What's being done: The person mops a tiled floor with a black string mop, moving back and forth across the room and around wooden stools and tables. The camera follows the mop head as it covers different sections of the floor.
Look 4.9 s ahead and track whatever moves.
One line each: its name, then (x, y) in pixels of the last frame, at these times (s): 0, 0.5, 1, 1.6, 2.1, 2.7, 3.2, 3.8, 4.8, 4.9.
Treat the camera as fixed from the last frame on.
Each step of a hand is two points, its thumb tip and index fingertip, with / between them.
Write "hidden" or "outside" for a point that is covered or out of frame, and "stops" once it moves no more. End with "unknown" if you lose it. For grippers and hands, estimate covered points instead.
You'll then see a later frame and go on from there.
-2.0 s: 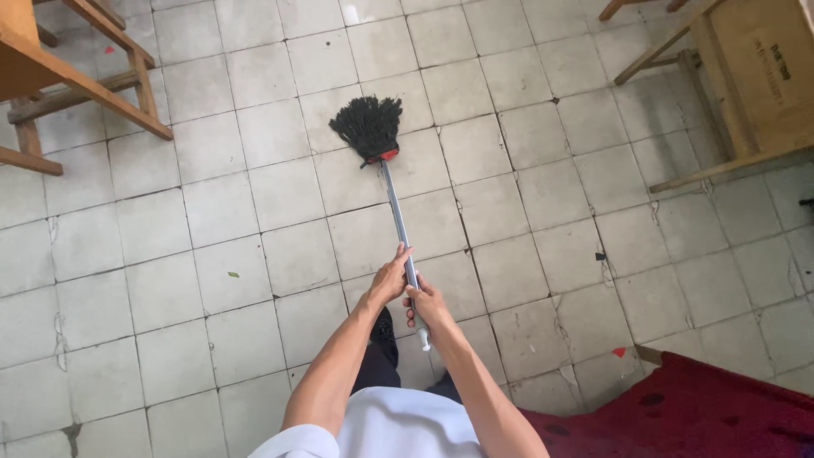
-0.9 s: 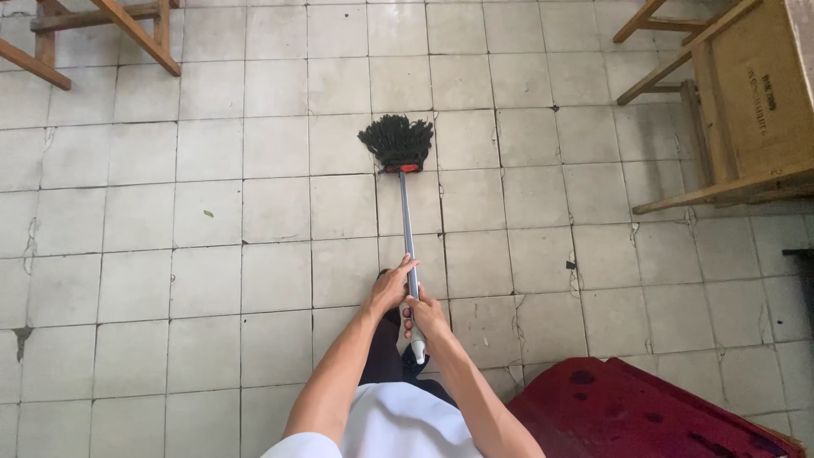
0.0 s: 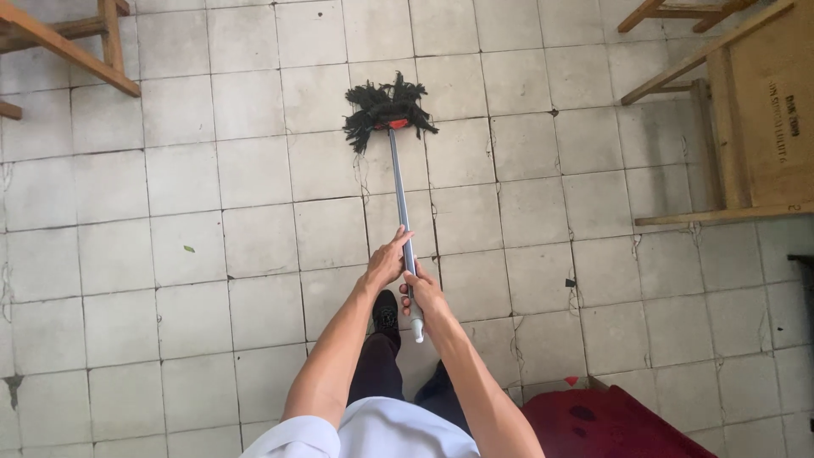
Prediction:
black string mop with gray handle: (399, 187) (421, 275) (422, 288) (394, 186) (436, 196) (544, 271) (552, 231) (555, 124) (684, 221) (692, 226)
left hand: (403, 259)/(414, 234) (439, 341)/(446, 314) (441, 352)/(447, 325) (404, 257)/(409, 232) (447, 269)/(453, 246) (546, 334)/(555, 308) (554, 296)/(556, 271) (553, 193)/(560, 171) (684, 287)/(689, 261) (690, 292)/(695, 266)
right hand: (406, 274)/(412, 263) (445, 369)/(448, 347) (447, 382)/(449, 362) (399, 271)/(407, 261) (448, 286)/(453, 277) (569, 359)/(562, 342) (572, 317)/(566, 303) (573, 200)/(568, 195) (719, 299)/(698, 289) (729, 306)/(706, 295)

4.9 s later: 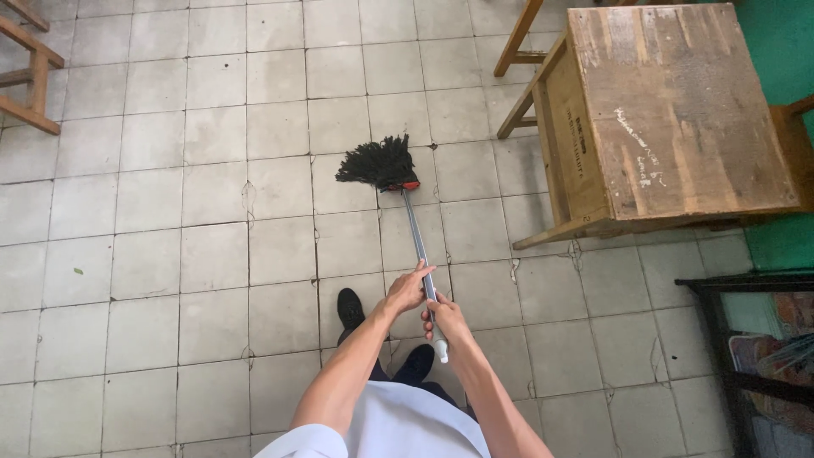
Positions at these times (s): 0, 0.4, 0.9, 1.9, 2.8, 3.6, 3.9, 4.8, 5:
black string mop with gray handle: (415, 229) (417, 211) (414, 135) (428, 194) (446, 255) (410, 139) (408, 101) outside outside
left hand: (425, 294)/(437, 270) (423, 271)/(435, 248) (420, 193)/(428, 175) (450, 254)/(450, 236) (459, 314)/(465, 291) (410, 201)/(421, 175) (409, 159)/(420, 134) (420, 22)/(424, 0) outside
right hand: (429, 301)/(430, 295) (429, 279)/(431, 274) (418, 199)/(424, 198) (447, 263)/(451, 258) (462, 330)/(462, 321) (414, 195)/(417, 199) (414, 154)/(420, 160) outside/(426, 15) outside

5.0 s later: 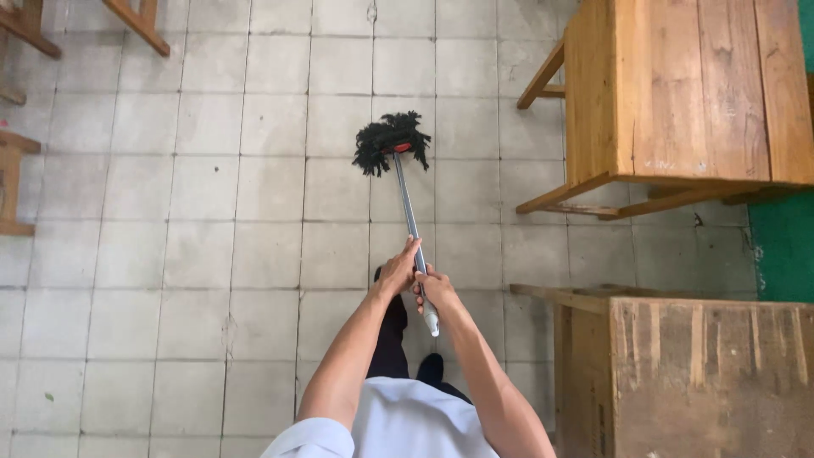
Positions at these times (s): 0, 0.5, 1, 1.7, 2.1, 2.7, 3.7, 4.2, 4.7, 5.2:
black string mop with gray handle: (406, 204) (388, 108) (394, 28) outside outside outside outside outside outside outside
left hand: (411, 271)/(421, 238) (387, 171)/(399, 142) (399, 84)/(407, 60) (379, 10)/outside outside outside outside outside outside outside
right hand: (413, 274)/(415, 274) (390, 167)/(395, 173) (403, 74)/(404, 87) outside/(382, 9) outside outside outside outside outside outside

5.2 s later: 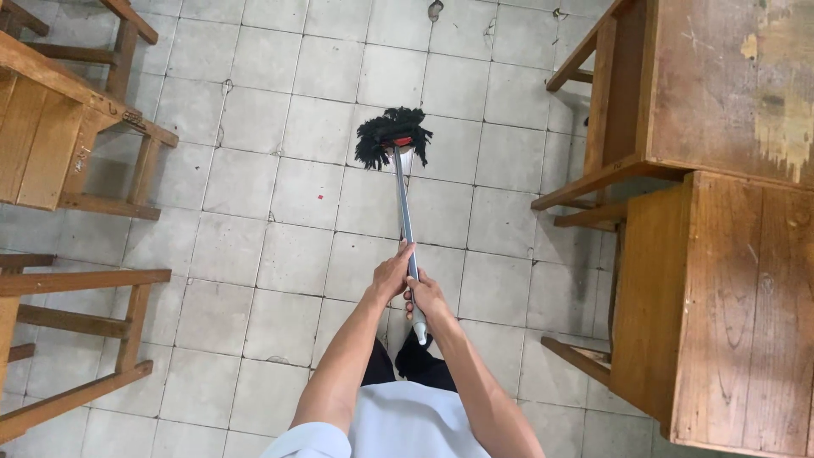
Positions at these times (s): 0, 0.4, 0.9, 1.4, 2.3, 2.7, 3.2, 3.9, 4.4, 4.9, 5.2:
black string mop with gray handle: (403, 204) (396, 152) (370, 70) (379, 23) outside outside outside outside outside outside outside
left hand: (403, 274)/(415, 243) (397, 223)/(410, 193) (365, 138)/(382, 111) (378, 91)/(392, 65) outside outside outside outside outside outside outside
right hand: (408, 277)/(412, 272) (403, 222)/(408, 220) (370, 133)/(380, 138) (383, 86)/(389, 93) outside outside outside outside outside outside outside

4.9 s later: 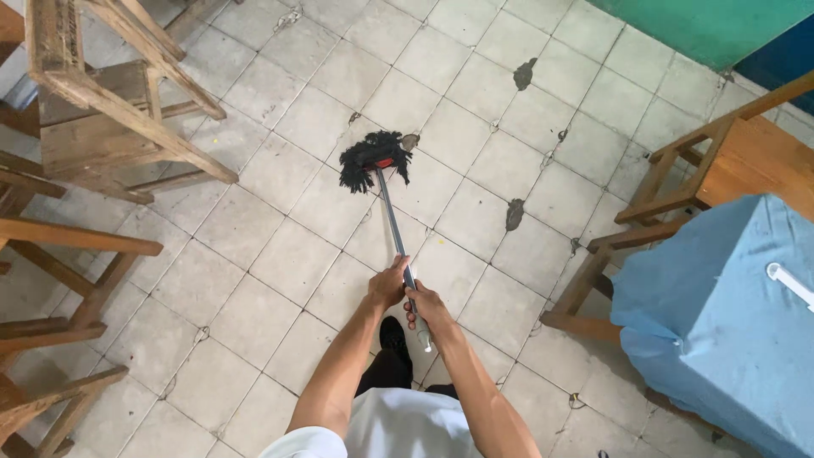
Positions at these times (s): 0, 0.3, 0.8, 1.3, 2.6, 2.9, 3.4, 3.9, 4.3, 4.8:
black string mop with gray handle: (392, 220) (392, 191) (420, 162) (426, 138) (396, 47) (413, 43) (435, 58) (430, 43) (399, 0) outside
left hand: (403, 285)/(410, 258) (405, 257)/(411, 230) (442, 225)/(441, 196) (455, 199)/(450, 169) (430, 100)/(424, 76) (449, 98)/(440, 73) (473, 104)/(463, 84) (471, 90)/(458, 70) (442, 41)/(428, 24) outside
right hand: (404, 289)/(414, 282) (409, 259)/(416, 255) (449, 222)/(448, 218) (463, 191)/(463, 189) (435, 93)/(435, 95) (458, 80)/(456, 87) (479, 98)/(474, 101) (478, 76)/(474, 82) (447, 22)/(445, 31) outside

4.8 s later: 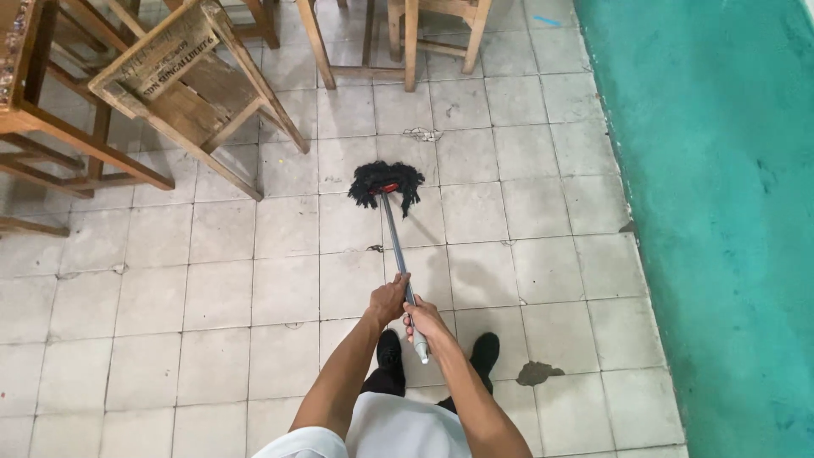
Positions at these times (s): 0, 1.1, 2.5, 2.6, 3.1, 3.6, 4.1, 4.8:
black string mop with gray handle: (396, 242) (456, 184) (518, 123) (522, 126) (506, 155) (443, 173) (404, 183) (332, 189)
left hand: (400, 303)/(410, 274) (489, 232)/(482, 207) (556, 151)/(543, 140) (557, 152)/(547, 144) (549, 170)/(533, 162) (495, 180)/(480, 170) (461, 187)/(446, 176) (386, 176)/(368, 170)
right hand: (405, 303)/(411, 298) (499, 229)/(495, 225) (599, 124)/(578, 124) (605, 122)/(582, 125) (587, 142)/(565, 144) (518, 160)/(502, 160) (481, 165)/(465, 166) (393, 153)/(383, 157)

